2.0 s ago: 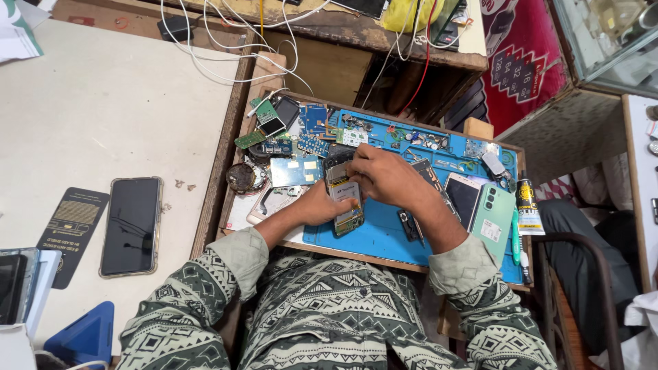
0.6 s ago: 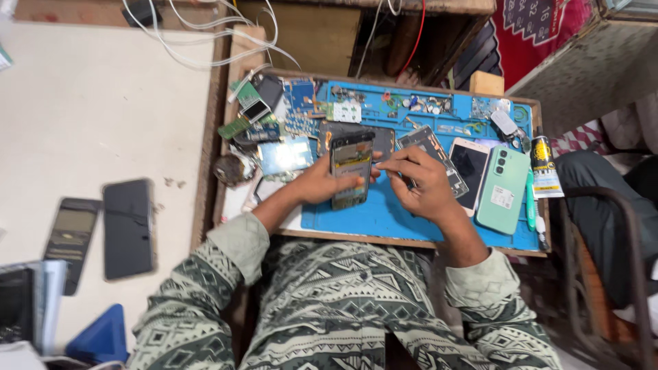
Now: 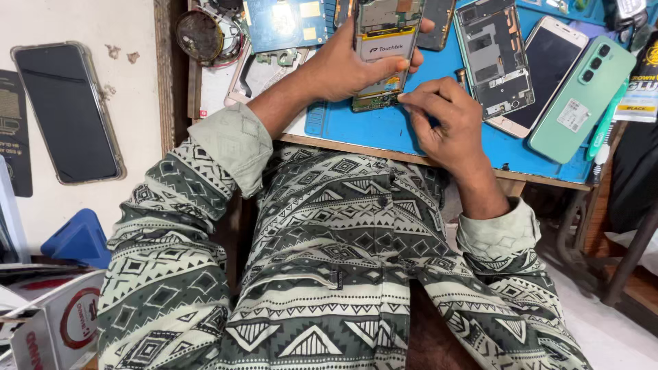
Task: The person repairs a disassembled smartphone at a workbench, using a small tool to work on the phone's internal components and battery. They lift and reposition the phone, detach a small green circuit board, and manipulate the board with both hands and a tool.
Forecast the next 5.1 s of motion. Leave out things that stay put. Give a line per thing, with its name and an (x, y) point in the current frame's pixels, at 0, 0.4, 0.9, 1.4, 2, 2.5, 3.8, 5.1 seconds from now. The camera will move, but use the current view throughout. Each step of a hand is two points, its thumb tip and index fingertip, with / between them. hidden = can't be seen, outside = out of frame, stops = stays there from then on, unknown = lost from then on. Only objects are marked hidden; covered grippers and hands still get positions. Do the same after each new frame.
left hand: (407, 65)/(422, 25) (408, 63)/(424, 22) (409, 64)/(427, 28) (412, 65)/(431, 32) (415, 63)/(430, 35) (416, 62)/(433, 27) (417, 58)/(441, 21) (408, 32)/(410, 41)
right hand: (408, 105)/(404, 96) (399, 108)/(395, 103) (392, 107)/(391, 103) (400, 112)/(390, 107) (389, 104)/(396, 105) (395, 102)/(398, 101) (396, 103)/(398, 101) (401, 82)/(406, 78)

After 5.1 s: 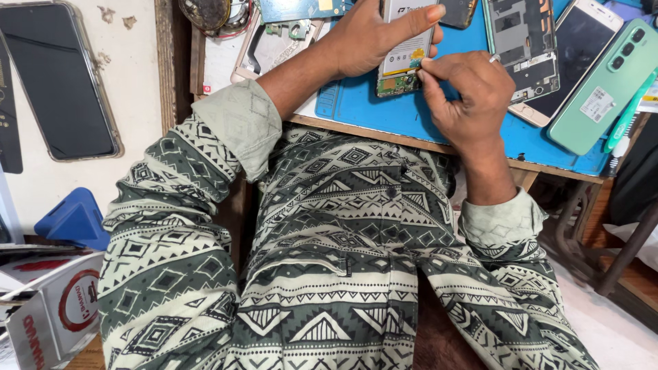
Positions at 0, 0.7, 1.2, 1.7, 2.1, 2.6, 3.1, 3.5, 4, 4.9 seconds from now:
small green circuit board: (398, 84) (397, 83) (397, 82) (396, 83) (397, 83) (394, 86) (391, 87) (392, 88) (400, 91) (427, 62)
left hand: (435, 18)/(433, 27) (429, 10)/(430, 23) (430, 8)/(430, 22) (429, 6)/(426, 31) (429, 5)/(429, 30) (427, 12)/(428, 27) (422, 13)/(424, 24) (423, 11)/(424, 25) (427, 20)/(429, 31) (422, 50)/(439, 12)
right hand: (421, 70)/(427, 67) (420, 70)/(426, 67) (426, 70)/(421, 68) (428, 71)/(420, 68) (425, 72)/(419, 67) (414, 86)/(416, 78) (398, 96)/(404, 87) (402, 91)/(409, 93) (414, 93)/(419, 93) (441, 67)/(443, 48)

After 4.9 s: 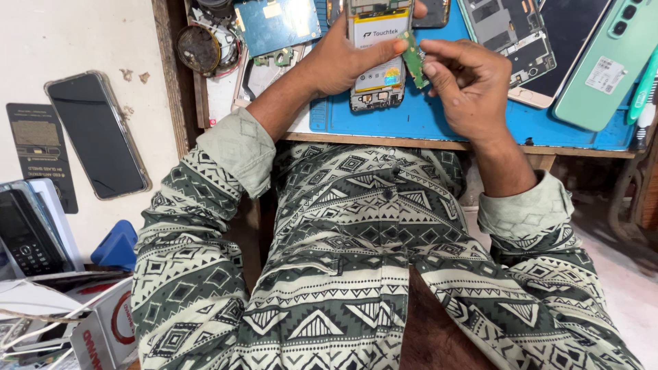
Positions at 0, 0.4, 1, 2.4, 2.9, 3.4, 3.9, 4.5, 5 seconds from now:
opened smartphone with exposed battery: (378, 46) (376, 46) (372, 47) (363, 33) (345, 31) (348, 19) (348, 23) outside outside
small green circuit board: (413, 60) (414, 57) (415, 50) (449, 51) (404, 60) (388, 82) (377, 83) (464, 50) (424, 58)
left hand: (404, 49)/(415, 12) (402, 45)/(413, 12) (397, 41)/(396, 31) (391, 21)/outside (348, 38)/(359, 3) (331, 23)/(352, 4) (339, 11)/outside outside outside
right hand: (427, 62)/(426, 44) (431, 61)/(429, 40) (429, 63)/(434, 41) (444, 52)/(436, 50) (396, 64)/(393, 55) (392, 84)/(382, 73) (389, 85)/(381, 75) (455, 45)/(466, 34) (444, 59)/(449, 52)

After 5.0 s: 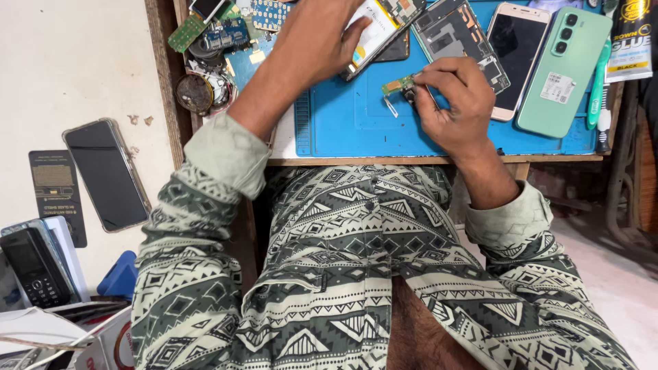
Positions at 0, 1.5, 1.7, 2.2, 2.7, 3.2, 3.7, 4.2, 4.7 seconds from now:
opened smartphone with exposed battery: (378, 29) (354, 24) stops
small green circuit board: (400, 85) (340, 91) (341, 103) (345, 100) (371, 112) (372, 115) (373, 118) (370, 115) (364, 113)
small thin metal blade tool: (391, 107) (391, 107) (391, 99) (393, 101) (394, 104) (396, 106) (390, 104) (378, 110) (376, 107)
left hand: (374, 27)/outside (335, 99)/(348, 76) (336, 110)/(348, 94) (343, 112)/(350, 88) (366, 121)/(367, 105) (365, 123)/(367, 110) (367, 128)/(368, 115) (369, 123)/(366, 111) (371, 120)/(368, 105)
right hand: (419, 85)/(422, 78) (399, 107)/(400, 99) (400, 102)/(405, 96) (400, 103)/(400, 91) (420, 91)/(420, 85) (403, 106)/(400, 99) (400, 105)/(396, 101) (384, 103)/(393, 94) (383, 105)/(393, 104)

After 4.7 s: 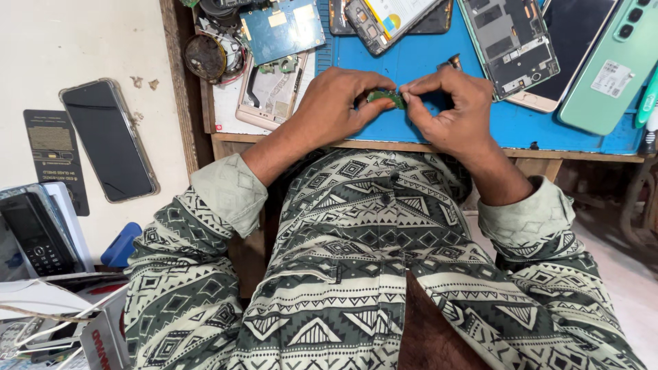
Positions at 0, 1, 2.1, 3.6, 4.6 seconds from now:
small thin metal blade tool: (399, 92) (398, 89) (398, 90) (394, 89) (416, 81)
left hand: (393, 106)/(391, 89) (393, 107)/(390, 89) (392, 108)/(389, 91) (389, 106)/(387, 90) (383, 92)/(384, 74)
right hand: (407, 90)/(418, 90) (406, 86)/(419, 86) (405, 88)/(418, 86) (400, 89)/(413, 87) (425, 81)/(428, 77)

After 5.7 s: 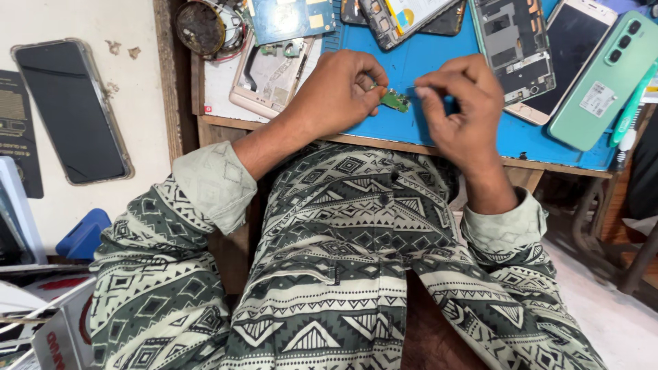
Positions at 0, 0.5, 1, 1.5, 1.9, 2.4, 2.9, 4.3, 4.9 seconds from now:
small thin metal blade tool: (410, 88) (392, 91) (390, 89) (394, 87) (391, 88) (393, 86) (397, 90) (395, 87) (406, 82)
right hand: (421, 87)/(422, 84) (400, 98)/(402, 90) (399, 94)/(402, 87) (402, 90)/(405, 84) (402, 89)/(405, 83) (400, 88)/(403, 82) (408, 91)/(409, 85) (402, 93)/(405, 88) (414, 80)/(417, 76)

